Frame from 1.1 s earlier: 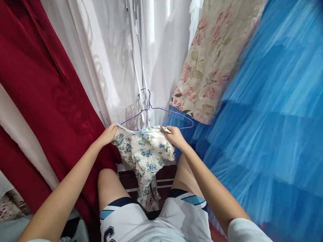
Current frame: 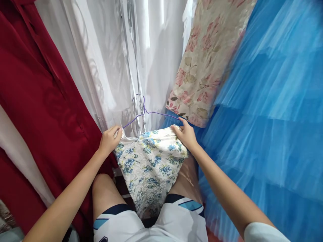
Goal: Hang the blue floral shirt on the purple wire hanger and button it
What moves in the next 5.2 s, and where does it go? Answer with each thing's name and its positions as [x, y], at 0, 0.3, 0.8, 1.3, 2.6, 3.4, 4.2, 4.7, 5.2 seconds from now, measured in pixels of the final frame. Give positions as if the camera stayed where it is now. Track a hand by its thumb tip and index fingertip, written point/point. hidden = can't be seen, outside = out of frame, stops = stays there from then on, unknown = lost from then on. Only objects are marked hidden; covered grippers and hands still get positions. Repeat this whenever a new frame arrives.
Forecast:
white shirt with blue floral print: [149, 163] [150, 160] [150, 159] [147, 161] hidden [136, 163] [137, 164] [136, 161] [136, 157]
purple wire hanger: [147, 120] [147, 120] [145, 121] [143, 121] hidden [138, 124] stops
left hand: [121, 130]/[122, 131] [117, 131]/[115, 131] [113, 132]/[113, 130] [105, 137]/[107, 135] unknown
right hand: [173, 127]/[179, 118] [176, 133]/[181, 130] unknown

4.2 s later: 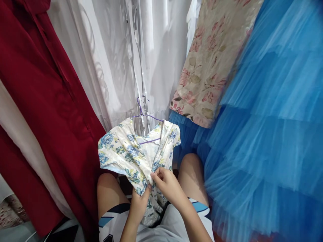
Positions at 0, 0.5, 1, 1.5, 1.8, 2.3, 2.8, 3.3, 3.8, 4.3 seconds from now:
white shirt with blue floral print: [142, 163] [142, 160] [142, 157] [146, 163] [145, 162] [143, 156] [161, 167] [159, 179] [171, 164] [152, 164]
left hand: [151, 184]/[146, 173] [146, 181]/[139, 173] [155, 180]/[155, 184] [142, 154]/[142, 148] [143, 127]/[145, 127] [104, 137]/[106, 136] [138, 154]/[140, 154] [156, 158]/[156, 152] [150, 176]/[147, 181] [133, 161]/[132, 165]
right hand: [153, 175]/[156, 181] [151, 175]/[154, 182] [146, 131]/[147, 138] [146, 127]/[147, 132] [145, 129]/[148, 134] [140, 147]/[143, 151] [173, 154]/[173, 159] [162, 157]/[163, 166] [184, 129]/[186, 131] [159, 124]/[159, 123]

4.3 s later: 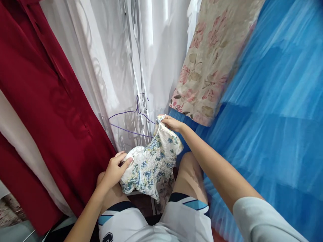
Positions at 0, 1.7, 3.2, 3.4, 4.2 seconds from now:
white shirt with blue floral print: [151, 163] [146, 158] [141, 175] [157, 157] [151, 159]
purple wire hanger: [135, 122] [141, 119] hidden [163, 114] [148, 122]
left hand: [132, 160]/[131, 164] [117, 124]/[117, 122] unknown
right hand: [159, 122]/[159, 121] [180, 123]/[170, 127] [195, 147]/[188, 149] [203, 132]/[196, 132] [193, 139]/[190, 136]

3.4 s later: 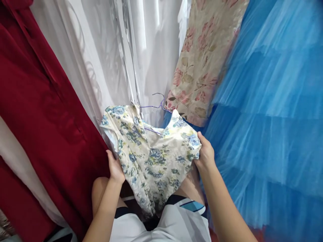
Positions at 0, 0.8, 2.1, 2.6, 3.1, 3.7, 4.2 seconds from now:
white shirt with blue floral print: [151, 159] [147, 162] [151, 154] [144, 155] [149, 164] [149, 147] [169, 155]
purple wire hanger: [156, 116] [147, 122] stops
left hand: [115, 149]/[131, 145] [129, 170]/[127, 166] [155, 171]/[154, 173] [160, 180]/[161, 168] [141, 131]/[144, 125] [105, 132]/[106, 131] [145, 153]/[147, 152]
right hand: [196, 132]/[189, 132] [187, 139]/[184, 137] [151, 167]/[152, 173] [150, 123]/[151, 130] [150, 129]/[150, 134] [144, 148]/[146, 153] [190, 151]/[188, 152]

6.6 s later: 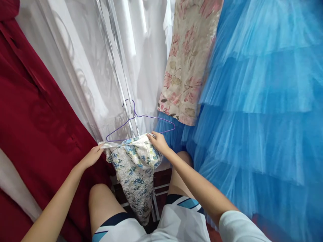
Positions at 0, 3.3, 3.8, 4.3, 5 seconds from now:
white shirt with blue floral print: [134, 168] hidden hidden [129, 168] [132, 160]
purple wire hanger: [138, 126] hidden hidden [117, 133] [117, 133]
right hand: [149, 135]/[152, 140] [168, 207]/[153, 214] [160, 212]/[147, 219] [142, 172]/[144, 171] [133, 173]/[137, 179]

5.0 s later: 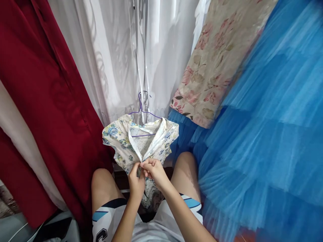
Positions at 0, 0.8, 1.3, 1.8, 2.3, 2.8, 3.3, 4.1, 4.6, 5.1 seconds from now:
white shirt with blue floral print: [141, 151] [145, 158] [139, 150] [158, 166] [158, 192] [179, 168] [170, 171] [145, 154] [144, 150] [149, 153]
left hand: [144, 169]/[144, 166] [142, 127]/[144, 123] [98, 122]/[99, 123] [139, 155]/[141, 158] [148, 164]/[154, 167] [165, 183]/[165, 177] [161, 181]/[158, 185] [114, 145]/[113, 144] [112, 127]/[114, 122] [121, 113]/[122, 115]
right hand: [142, 164]/[145, 170] [145, 127]/[148, 130] [141, 149]/[145, 152] [153, 169]/[156, 171] [165, 165]/[151, 179] [188, 137]/[187, 136] [185, 136]/[184, 140] [165, 125]/[164, 127] [162, 127]/[158, 128] [163, 122]/[161, 125]

